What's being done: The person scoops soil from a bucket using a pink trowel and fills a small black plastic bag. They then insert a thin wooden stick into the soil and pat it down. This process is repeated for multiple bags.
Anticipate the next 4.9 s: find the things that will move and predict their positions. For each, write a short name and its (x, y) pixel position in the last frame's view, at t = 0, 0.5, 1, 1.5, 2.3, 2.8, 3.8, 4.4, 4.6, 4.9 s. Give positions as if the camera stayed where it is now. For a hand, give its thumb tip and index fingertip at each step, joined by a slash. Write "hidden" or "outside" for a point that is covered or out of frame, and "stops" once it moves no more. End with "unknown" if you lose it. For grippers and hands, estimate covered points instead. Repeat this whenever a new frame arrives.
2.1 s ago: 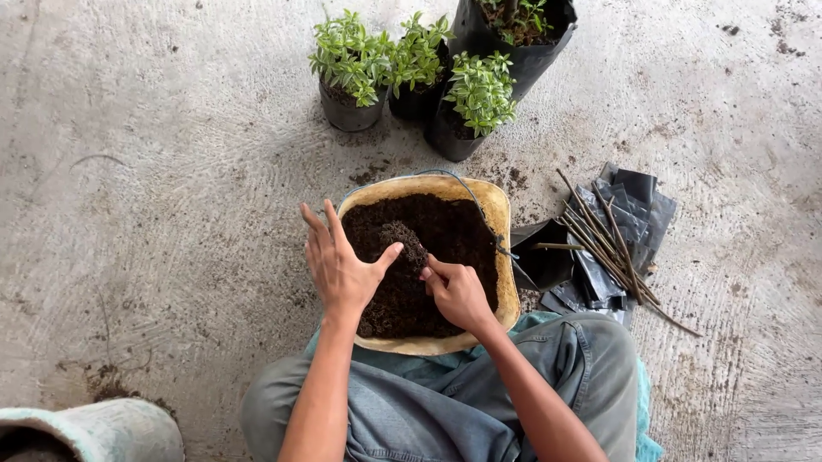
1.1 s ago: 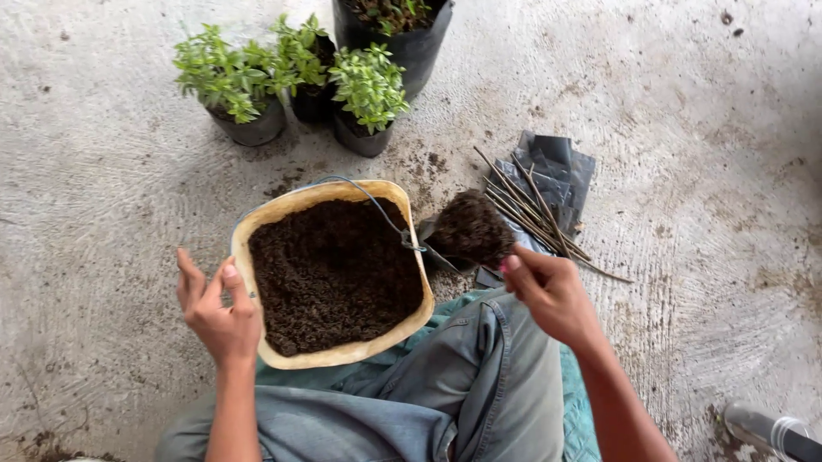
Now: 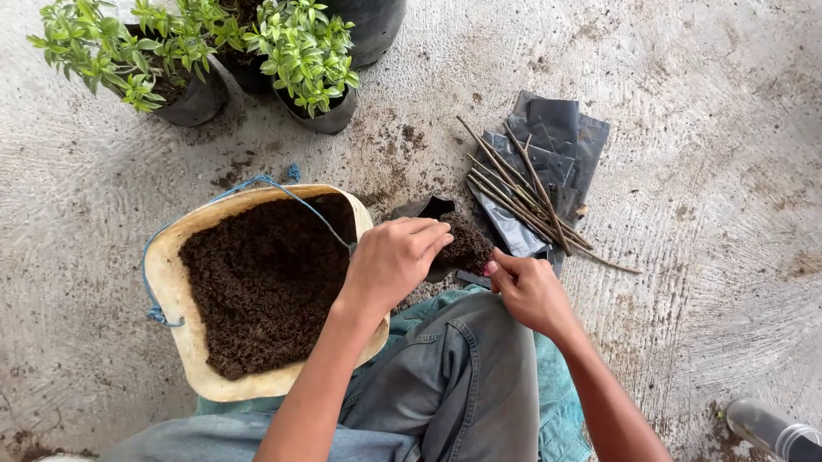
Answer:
pink trowel: (483, 262) (457, 252) (452, 238) (455, 246) (449, 230) (449, 236) (431, 237) (421, 251) (429, 248) (421, 263)
thin wooden stick: (427, 227) (431, 227) (425, 228) (424, 230) (418, 227) (419, 228) (427, 217) (416, 220) (410, 225) hidden
left hand: (445, 237)/(444, 229) (441, 237)/(425, 221) (445, 239)/(420, 222) (441, 236)/(420, 223) (438, 234)/(417, 224) (440, 230)/(419, 222) (442, 224)/(419, 214) (435, 224)/(416, 215) (429, 231)/(408, 221) (430, 239)/(409, 241)
right hand: (492, 267)/(487, 259) (462, 264)/(458, 235) (462, 246)/(463, 229) (466, 240)/(464, 235) (467, 231)/(460, 224) (459, 236)/(452, 228) (446, 253)/(435, 245) (437, 258)/(420, 252) (444, 252)/(432, 241) (431, 270)/(425, 257)

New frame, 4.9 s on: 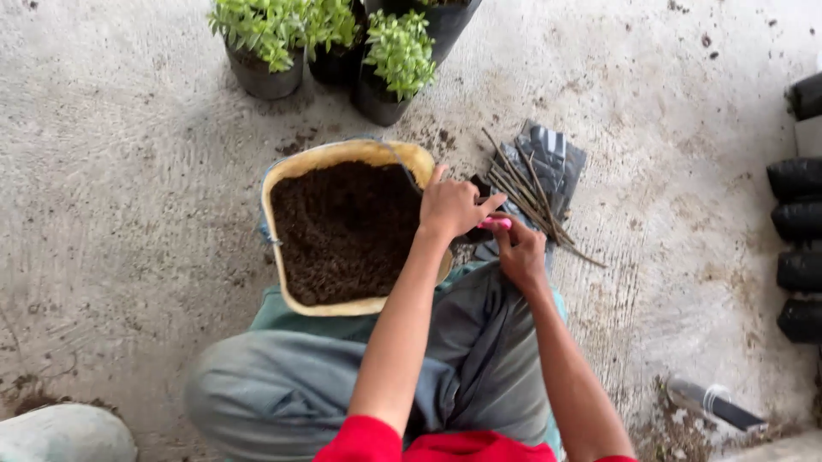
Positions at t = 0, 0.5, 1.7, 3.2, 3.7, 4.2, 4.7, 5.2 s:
pink trowel: (487, 223) (476, 242) (503, 255) (483, 258) (479, 247) (474, 235) (501, 245) (517, 228)
thin wooden stick: hidden hidden hidden (493, 213) (493, 213) (493, 213) (493, 213) (493, 187)
left hand: (506, 198)/(473, 210) (507, 205)/(471, 213) (510, 211)/(469, 216) (487, 430)/(481, 429) (456, 415)/(455, 385) (507, 437)/(493, 419) (520, 250)/(514, 222) (503, 204)/(505, 184)
right hand: (494, 228)/(489, 219) (493, 257)/(485, 243) (511, 272)/(510, 260) (507, 265)/(502, 262) (504, 267)/(507, 262) (496, 247)/(488, 247) (514, 246)/(507, 237) (529, 235)/(530, 225)

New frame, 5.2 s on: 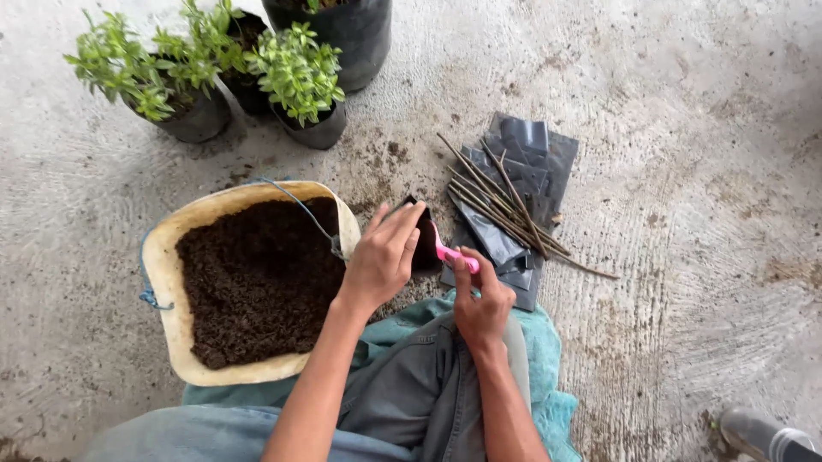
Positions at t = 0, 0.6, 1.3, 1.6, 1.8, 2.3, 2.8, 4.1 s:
pink trowel: (444, 253) (439, 226) (452, 258) (423, 246) (422, 241) (417, 252) (449, 244) (459, 248)
thin wooden stick: (416, 205) (411, 223) (426, 210) (440, 212) (441, 214) (438, 217) (428, 213) (418, 213)
left hand: (416, 228)/(422, 201) (418, 235)/(409, 222) (430, 218)/(432, 211) (447, 219)/(451, 208) (446, 222)/(450, 211) (442, 222)/(444, 209) (440, 219)/(439, 208) (436, 222)/(433, 214)
right hand: (461, 260)/(461, 247) (455, 225)/(450, 221) (471, 253)/(466, 249) (428, 259)/(425, 246) (426, 251)/(423, 239) (429, 255)/(419, 245) (467, 245)/(460, 239) (493, 251)/(484, 242)

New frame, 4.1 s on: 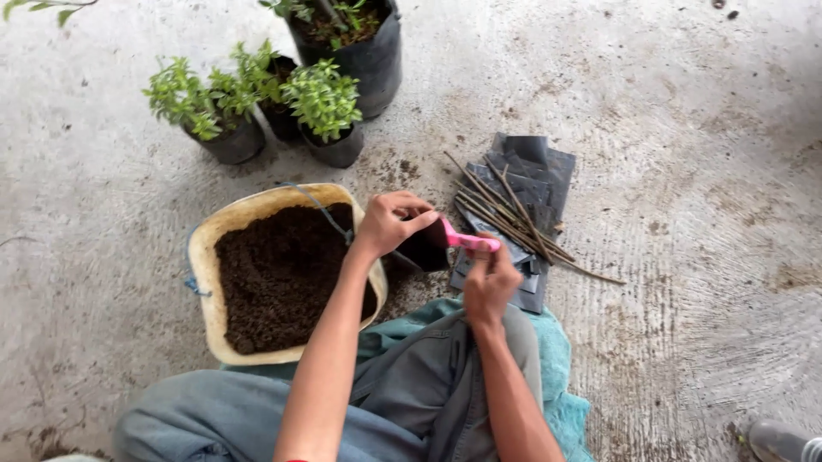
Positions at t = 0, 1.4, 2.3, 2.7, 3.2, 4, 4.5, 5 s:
pink trowel: (456, 239) (434, 243) (438, 227) (443, 227) (447, 235) (453, 237) (468, 241) (380, 265)
thin wooden stick: (421, 212) (428, 221) (425, 213) (428, 214) (431, 218) (426, 218) (404, 215) (404, 215)
left hand: (436, 216)/(433, 210) (428, 222)/(429, 214) (427, 215)/(427, 211) (430, 216)/(430, 211) (430, 217)/(430, 214) (429, 218)/(428, 213) (355, 179)/(371, 166) (118, 227)/(136, 223)
right hand: (487, 240)/(479, 233) (447, 237)/(445, 234) (446, 229)/(439, 223) (456, 230)/(450, 225) (451, 228)/(456, 226) (442, 238)/(443, 232) (493, 243)/(485, 240) (417, 270)/(413, 255)

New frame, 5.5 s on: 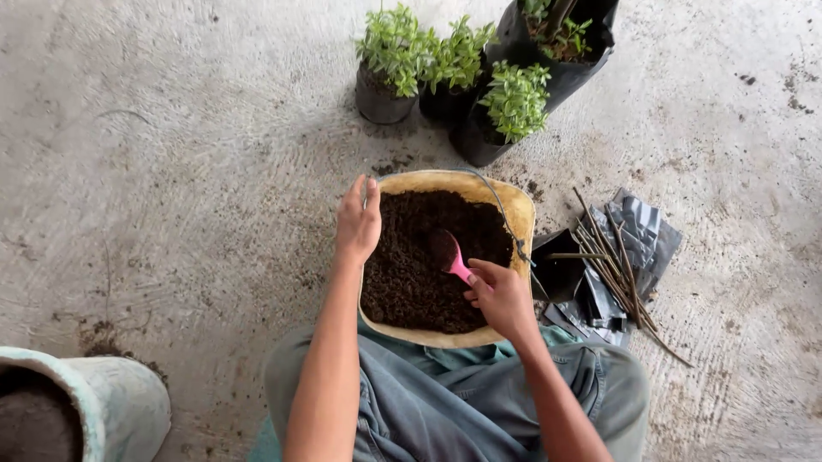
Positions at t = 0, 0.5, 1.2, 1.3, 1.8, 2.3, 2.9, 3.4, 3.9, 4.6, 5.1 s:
pink trowel: (457, 264) (477, 239) (426, 242) (422, 246) (464, 241) (573, 268) (622, 326) (572, 294) (588, 287) (599, 293) (599, 292)
thin wooden stick: (570, 255) (570, 255) (570, 255) (570, 255) (570, 255) (570, 255) (570, 255) (570, 255) (570, 255) (579, 269) (581, 271)
left hand: (369, 174)/(363, 176) (369, 188)/(383, 196) (369, 188)/(386, 219) (368, 186)/(383, 221) (365, 187)/(379, 206) (368, 182)/(371, 194) (362, 196)/(353, 218) (378, 196)/(363, 201) (480, 227)/(475, 208) (616, 279)/(610, 270) (617, 281)/(604, 266)
right hand: (470, 280)/(465, 266) (483, 256)/(484, 257) (434, 239)/(434, 262) (433, 242)/(435, 267) (479, 244)/(477, 271) (594, 272)/(581, 303) (639, 331)/(627, 355) (575, 312)/(577, 299) (583, 299)/(592, 290) (602, 291)/(610, 289) (595, 288)/(606, 288)

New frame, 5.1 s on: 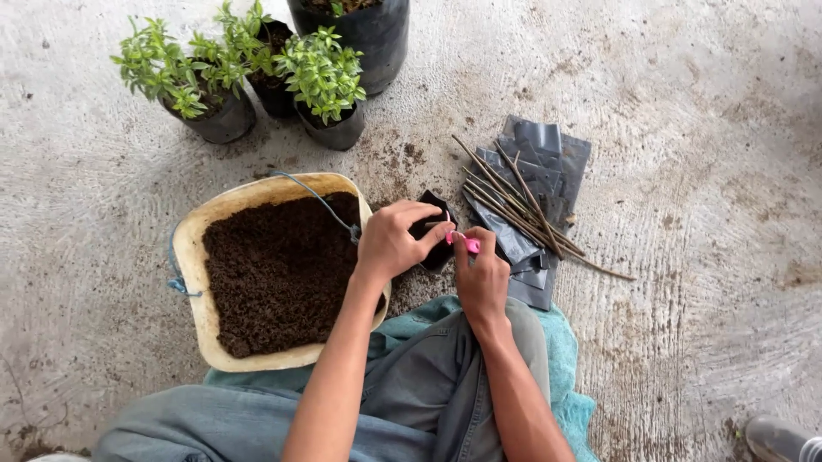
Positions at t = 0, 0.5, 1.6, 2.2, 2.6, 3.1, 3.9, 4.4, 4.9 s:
pink trowel: (457, 240) (457, 254) (458, 243) (450, 216) (444, 215) (437, 251) (439, 244) (454, 221) (453, 221)
left hand: (451, 227)/(439, 214) (446, 220)/(433, 212) (450, 225)/(434, 222) (450, 224)/(435, 220) (446, 223)/(438, 222) (440, 217)/(438, 218) (434, 211)/(431, 212) (445, 223)/(442, 223) (445, 224)/(443, 222)
right hand: (451, 237)/(466, 233) (462, 255)/(478, 246) (456, 238)/(469, 236) (460, 221)/(460, 213) (448, 220)/(440, 211) (451, 251)/(443, 245) (449, 243)/(442, 237) (459, 225)/(448, 217) (451, 227)/(443, 221)

